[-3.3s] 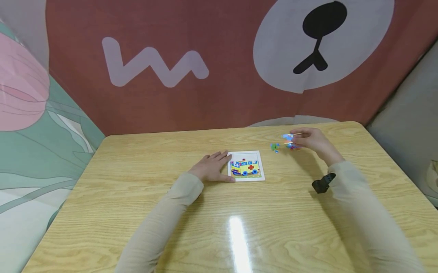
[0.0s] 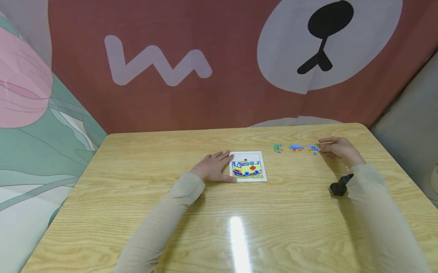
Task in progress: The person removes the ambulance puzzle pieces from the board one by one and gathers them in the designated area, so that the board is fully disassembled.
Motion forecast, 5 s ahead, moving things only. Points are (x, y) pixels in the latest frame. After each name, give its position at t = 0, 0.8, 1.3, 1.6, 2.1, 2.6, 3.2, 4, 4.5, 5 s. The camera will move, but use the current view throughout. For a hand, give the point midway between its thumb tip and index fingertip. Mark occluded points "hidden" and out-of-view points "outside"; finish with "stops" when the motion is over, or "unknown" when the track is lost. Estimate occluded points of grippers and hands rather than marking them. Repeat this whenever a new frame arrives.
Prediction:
ambulance windshield puzzle piece: (237, 165) (237, 165) (237, 165) (237, 165) (237, 165) (237, 165) (238, 165) (237, 164) (242, 161) (253, 155)
right hand: (321, 144) (284, 142) (257, 152) (248, 158) (242, 164) (239, 166) (239, 165) (239, 163) (245, 159) (258, 153)

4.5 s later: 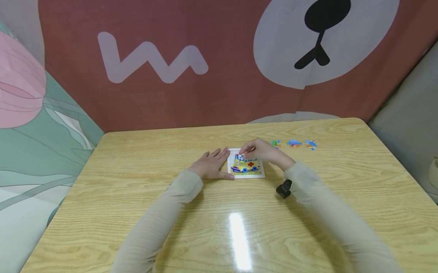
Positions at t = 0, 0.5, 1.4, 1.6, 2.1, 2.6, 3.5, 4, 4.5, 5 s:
ambulance windshield puzzle piece: (240, 158) (251, 152) (272, 149) (275, 150) (279, 152) (279, 153) (280, 156) stops
right hand: (243, 156) (256, 149) (277, 149) (280, 149) (283, 150) (284, 151) (285, 153) (286, 153) (286, 152) (286, 148)

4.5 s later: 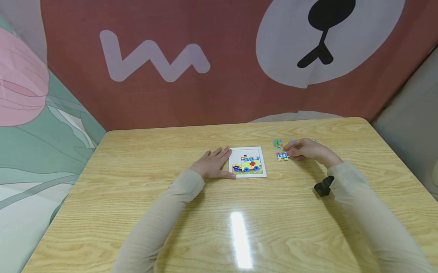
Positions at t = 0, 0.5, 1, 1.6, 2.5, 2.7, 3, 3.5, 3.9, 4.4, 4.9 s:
yellow ambulance door puzzle piece: (246, 160) (246, 160) (246, 160) (246, 160) (246, 161) (245, 161) (246, 161) (246, 159) (247, 159) (248, 157) (265, 151)
right hand: (288, 152) (288, 148) (274, 146) (252, 156) (248, 161) (248, 161) (248, 160) (248, 161) (247, 158) (250, 154) (268, 148)

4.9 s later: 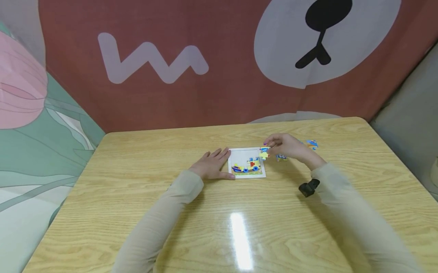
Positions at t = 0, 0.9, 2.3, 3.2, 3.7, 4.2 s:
yellow ambulance door puzzle piece: (264, 152) (293, 149) (298, 153) stops
right hand: (267, 148) (294, 143) (302, 148) stops

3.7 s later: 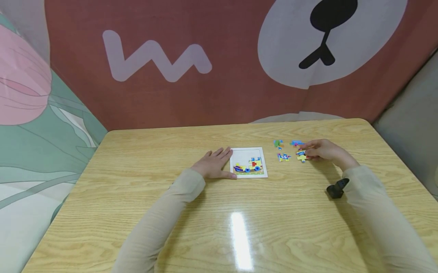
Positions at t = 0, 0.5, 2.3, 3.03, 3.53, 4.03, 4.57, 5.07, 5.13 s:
right hand: (304, 150) (304, 151) (304, 145) (276, 148) (263, 158) (259, 162) stops

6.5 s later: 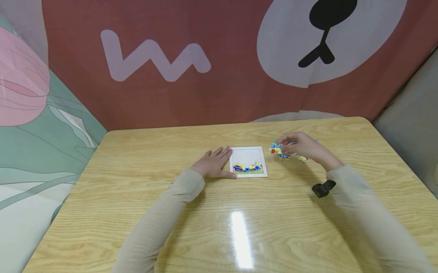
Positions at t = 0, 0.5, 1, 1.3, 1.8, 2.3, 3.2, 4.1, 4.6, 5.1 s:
red cross puzzle piece: (275, 149) (289, 148) (303, 147) (316, 147) (321, 153) (322, 155) (319, 156) stops
right hand: (281, 146) (294, 145) (308, 145) (321, 144) (327, 150) (327, 152) (326, 152) (295, 145) (266, 150) (248, 158)

